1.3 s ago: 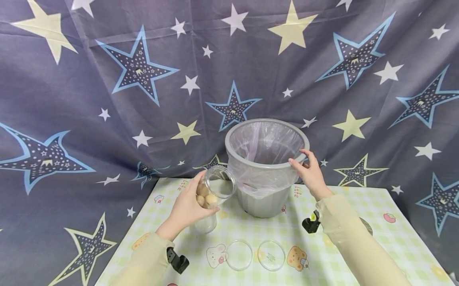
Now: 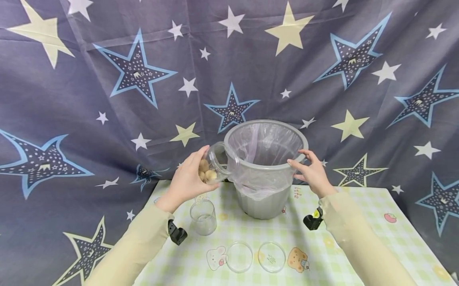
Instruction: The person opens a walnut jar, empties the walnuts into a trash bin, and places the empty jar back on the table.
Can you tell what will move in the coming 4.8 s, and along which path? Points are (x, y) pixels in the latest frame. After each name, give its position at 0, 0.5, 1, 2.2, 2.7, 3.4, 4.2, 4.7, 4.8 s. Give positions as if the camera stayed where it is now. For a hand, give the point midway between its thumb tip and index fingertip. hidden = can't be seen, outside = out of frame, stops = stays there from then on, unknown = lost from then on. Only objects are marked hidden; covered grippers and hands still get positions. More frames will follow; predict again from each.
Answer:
tall clear plastic jar: (215, 164) (220, 153) (222, 149) (218, 143) (218, 141) (228, 138) stops
bunch of walnuts: (207, 172) (213, 161) (214, 158) hidden (227, 148) (240, 147) stops
left hand: (209, 166) (215, 154) (216, 150) (219, 141) (223, 139) (232, 139) (230, 134) stops

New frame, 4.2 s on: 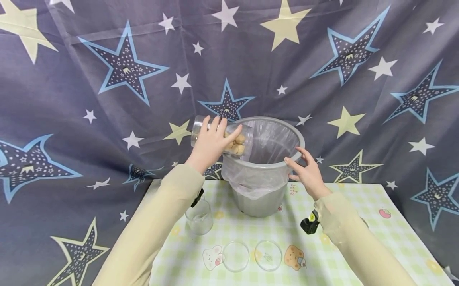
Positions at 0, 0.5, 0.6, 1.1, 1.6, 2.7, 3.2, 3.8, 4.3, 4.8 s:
tall clear plastic jar: (222, 137) (221, 137) (221, 136) (222, 137) (221, 136) (223, 135) (232, 132) (228, 130) (226, 135) (220, 134)
left hand: (225, 132) (223, 134) (223, 133) (225, 135) (224, 134) (225, 131) (237, 134) (233, 129) (222, 133) (212, 137)

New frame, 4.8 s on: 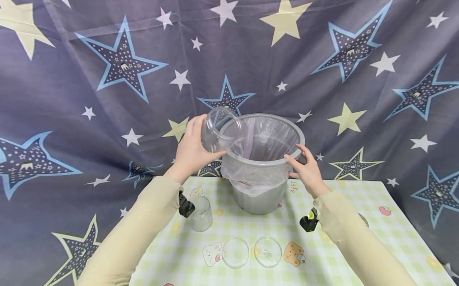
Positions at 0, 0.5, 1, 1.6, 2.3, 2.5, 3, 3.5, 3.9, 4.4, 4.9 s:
tall clear plastic jar: (219, 131) (200, 156) (195, 186) (196, 213) (198, 239) (197, 237) (192, 238) stops
left hand: (211, 134) (195, 159) (190, 185) (191, 213) (194, 232) (193, 233) (188, 234) (185, 236) (183, 235) (177, 236) (169, 221)

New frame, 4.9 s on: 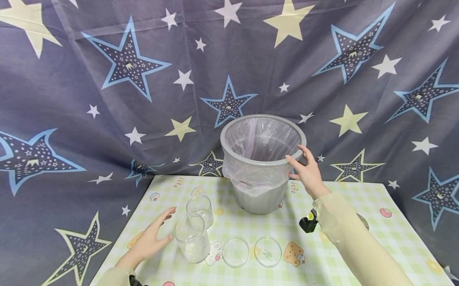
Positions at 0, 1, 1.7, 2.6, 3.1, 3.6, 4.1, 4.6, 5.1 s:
small jar with gold lid: (364, 222) (364, 222) (364, 222) (364, 222) (345, 222) (343, 221) (336, 219) (325, 217) (318, 217)
left hand: (171, 219) (211, 207) (232, 215) (236, 221) (238, 223) stops
right hand: (287, 150) (292, 154) (321, 199) unknown

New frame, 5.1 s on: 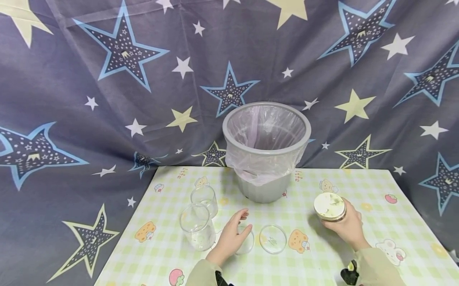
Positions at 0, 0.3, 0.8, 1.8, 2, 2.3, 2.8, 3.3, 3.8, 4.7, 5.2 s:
small jar with gold lid: (330, 210) (323, 209) (310, 210) (282, 220) (280, 222) (279, 225) (278, 228) (276, 228) (273, 228) (271, 229) (269, 230)
left hand: (244, 215) (244, 213) (250, 207) (276, 221) (277, 225) (279, 228) (276, 229) (275, 230) (271, 227) (270, 220) (265, 231)
right hand: (322, 208) (317, 208) (303, 209) (273, 219) (272, 221) (272, 223) (269, 225) (266, 226) (262, 226) stops

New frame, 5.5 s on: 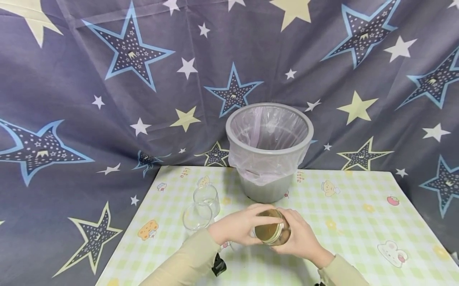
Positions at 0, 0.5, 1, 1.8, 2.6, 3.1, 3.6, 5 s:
small jar with gold lid: (273, 227) (273, 225) (272, 221) (270, 214) (267, 215) (267, 218) (267, 217) (268, 221)
left hand: (267, 231) (266, 229) (267, 222) (267, 207) (263, 209) (262, 219) (264, 212) (264, 221)
right hand: (265, 227) (266, 225) (266, 220) (263, 214) (261, 216) (260, 218) (258, 218) (262, 220)

